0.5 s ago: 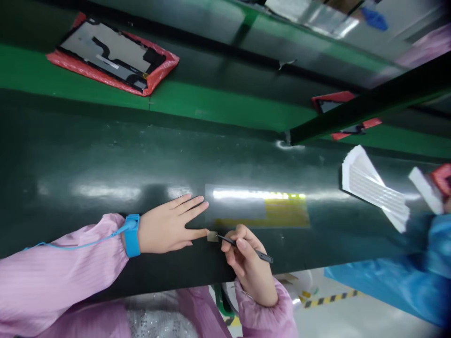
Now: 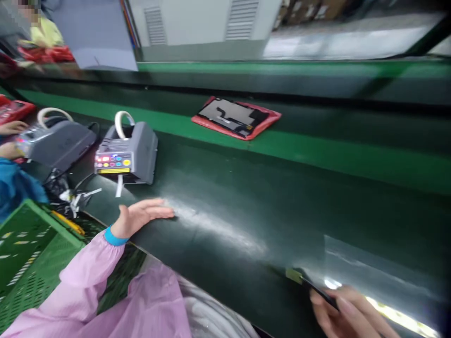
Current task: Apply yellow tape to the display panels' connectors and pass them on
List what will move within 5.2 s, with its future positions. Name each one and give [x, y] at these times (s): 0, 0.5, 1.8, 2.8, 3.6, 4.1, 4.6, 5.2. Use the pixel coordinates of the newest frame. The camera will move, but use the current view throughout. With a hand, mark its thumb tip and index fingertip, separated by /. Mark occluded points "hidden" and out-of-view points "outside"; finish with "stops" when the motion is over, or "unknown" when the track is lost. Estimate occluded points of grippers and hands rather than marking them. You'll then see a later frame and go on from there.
black tweezers: [321, 294] hidden [418, 162] hidden [287, 186] [308, 182] [327, 216] [355, 268]
display panel with flex cable: outside outside outside outside [270, 215] [272, 225] [268, 189] [260, 204]
red bubble wrap sleeve: outside outside outside outside [281, 200] [256, 207] [256, 212] [265, 212]
small yellow tape piece: [294, 275] hidden hidden hidden [289, 150] [293, 154] [310, 180] [332, 215]
white tape strip: [119, 186] [132, 184] [257, 164] [256, 163] [222, 177] [219, 180] [202, 179] [211, 200]
left hand: [125, 206]/[166, 206] [138, 189]/[149, 202] [274, 179]/[270, 184] [270, 178]/[273, 181] [247, 207]/[246, 183] [238, 193]/[240, 192] [230, 188]/[217, 177] [234, 223]/[236, 188]

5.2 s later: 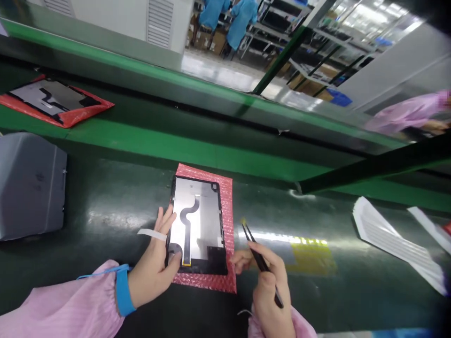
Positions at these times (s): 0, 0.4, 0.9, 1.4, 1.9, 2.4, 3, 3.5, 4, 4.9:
black tweezers: [262, 265] [235, 269] [232, 281] [230, 283] [230, 283] [229, 281] [250, 281] [216, 222] [207, 212] [232, 201]
red bubble wrap sleeve: [202, 229] [203, 220] stops
small yellow tape piece: [244, 222] [198, 254] [192, 263] [191, 265] [193, 260] stops
white tape strip: [151, 234] [164, 273] [140, 334] outside [176, 334] outside [193, 279] [200, 242] [193, 228] [180, 219]
left hand: [178, 251]/[175, 211] [175, 257]/[195, 253] [167, 262]/[197, 250] [164, 258]/[197, 249] [183, 268]/[192, 261] [181, 269]/[191, 266] [203, 310]/[199, 313] [184, 262]/[189, 263] [176, 240]/[185, 233] [175, 243]/[185, 229]
right hand: [262, 267]/[246, 250] [232, 264]/[227, 264] [218, 278]/[224, 278] [215, 280]/[220, 279] [214, 278]/[219, 279] [214, 276]/[218, 279] [225, 306]/[232, 320] [197, 232]/[217, 236] [188, 220]/[206, 222] [215, 195]/[230, 202]

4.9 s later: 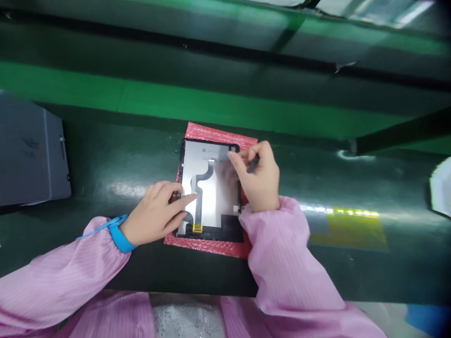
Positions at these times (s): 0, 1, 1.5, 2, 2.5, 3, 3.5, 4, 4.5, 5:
black tweezers: [252, 164] [341, 268] [329, 264] [342, 269] [334, 265] [327, 259] [260, 179] [268, 175] stops
display panel with flex cable: [209, 191] [161, 66] [134, 70] stops
red bubble wrap sleeve: [214, 190] [169, 68] [143, 73] stops
small yellow tape piece: hidden hidden [285, 233] [290, 242] [281, 235] [278, 230] [223, 168] [233, 162] [235, 162] [237, 161]
white tape strip: [193, 188] [141, 77] [127, 76] stops
white tape strip: hidden hidden hidden hidden outside [92, 220] [207, 159] [202, 158] stops
left hand: [183, 211]/[194, 198] [220, 119]/[221, 98] [250, 255]/[267, 245] [242, 248]/[260, 240] outside/[57, 221] [94, 230]/[109, 235] [211, 177]/[207, 181] [208, 180]/[204, 182] [205, 181]/[199, 184] [202, 176]/[205, 180]
right hand: [230, 159]/[250, 166] [326, 253]/[308, 244] [301, 243]/[298, 249] [324, 251]/[324, 264] [313, 246]/[307, 254] [312, 241]/[303, 251] [250, 168]/[247, 177] [264, 163]/[256, 173] [266, 162]/[258, 171] [267, 161]/[259, 169]

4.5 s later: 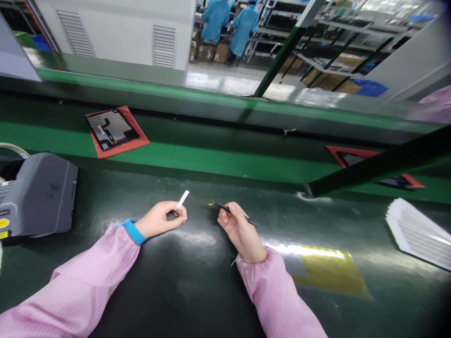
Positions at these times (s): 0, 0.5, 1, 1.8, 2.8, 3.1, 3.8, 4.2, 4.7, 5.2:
black tweezers: [235, 215] [237, 214] [237, 214] [237, 214] [235, 213] [251, 193] [211, 203] [183, 209] [236, 245] [260, 234]
display panel with flex cable: [373, 168] [373, 168] [373, 168] [373, 168] [373, 168] [373, 168] [297, 148] [172, 187] [168, 224] [185, 221]
red bubble wrap sleeve: [373, 167] [373, 167] [373, 167] [373, 167] [373, 167] [373, 167] [296, 146] [172, 167] [174, 228] [199, 223]
small yellow tape piece: [210, 203] [212, 202] [212, 202] [211, 203] [210, 202] [205, 200] [194, 198] [187, 196] hidden hidden
white tape strip: [183, 199] [183, 201] [184, 201] [184, 201] [185, 201] [185, 203] [175, 184] [139, 183] [135, 171] hidden
left hand: [186, 219]/[182, 221] [184, 214]/[187, 218] [183, 214]/[188, 218] [183, 214]/[188, 218] [183, 213]/[188, 217] [184, 214]/[187, 220] [182, 196]/[184, 201] [164, 186]/[161, 174] [152, 173]/[155, 170] [164, 223]/[162, 204]
right hand: [230, 204]/[229, 211] [231, 203]/[229, 210] [230, 203]/[228, 209] [230, 203]/[228, 210] [229, 204]/[224, 209] [235, 182]/[237, 187] [269, 156]/[276, 149] [174, 214]/[176, 214] [216, 232]/[221, 236] [242, 218]/[238, 216]

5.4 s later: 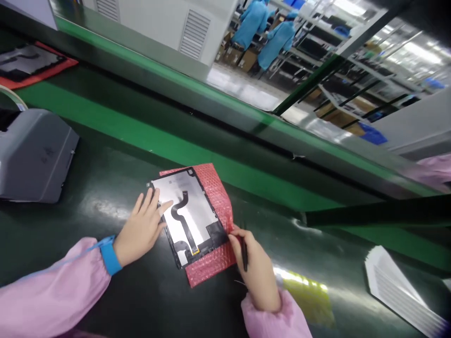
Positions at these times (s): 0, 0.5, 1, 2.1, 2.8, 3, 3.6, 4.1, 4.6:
black tweezers: [244, 253] [271, 277] [222, 245] hidden [214, 246] [215, 247] [219, 243] [219, 246] [239, 225]
display panel with flex cable: [188, 217] [199, 198] [197, 194] [202, 193] stops
red bubble wrap sleeve: [201, 223] [212, 203] stops
small yellow tape piece: hidden [235, 228] [187, 228] [185, 225] [184, 225] stops
white tape strip: hidden hidden [173, 224] [175, 228] [180, 228] [180, 229] [183, 233] [194, 237] [199, 194]
left hand: [165, 221]/[171, 205] [171, 214]/[185, 203] [164, 229]/[185, 226] [166, 229]/[182, 223] [169, 227]/[179, 229] [170, 228]/[179, 229] [169, 232]/[183, 231] [179, 245]/[190, 245] [173, 219]/[183, 213]
right hand: [231, 236]/[230, 237] [257, 259]/[236, 246] [210, 234]/[213, 243] unknown

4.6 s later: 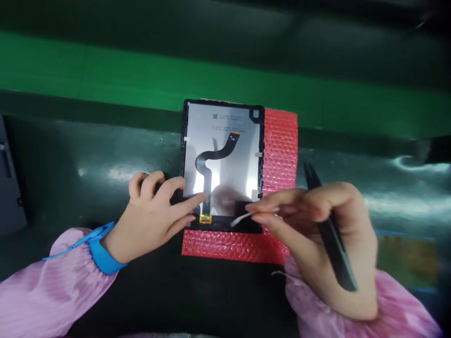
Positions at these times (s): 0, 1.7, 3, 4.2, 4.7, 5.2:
black tweezers: [329, 230] [356, 272] [386, 326] [383, 326] [346, 294] [311, 247]
display panel with flex cable: [221, 166] [220, 143] [193, 54] stops
red bubble wrap sleeve: [242, 183] [246, 162] [220, 55] stops
small yellow tape piece: [205, 219] [214, 192] [245, 74] [245, 74] hidden hidden
small yellow tape piece: hidden hidden [315, 271] [322, 289] [273, 264] [245, 232]
white tape strip: [242, 219] [198, 138] [187, 62] stops
left hand: [188, 210]/[201, 197] [222, 216]/[239, 188] [274, 294]/[300, 279] [264, 282]/[291, 278] [161, 281]/[180, 263] outside/[19, 273]
right hand: [258, 216]/[313, 222] [331, 250]/[338, 240] [337, 282]/[331, 290] [357, 305]/[342, 306] [342, 294]/[318, 273] [285, 242]/[273, 231]

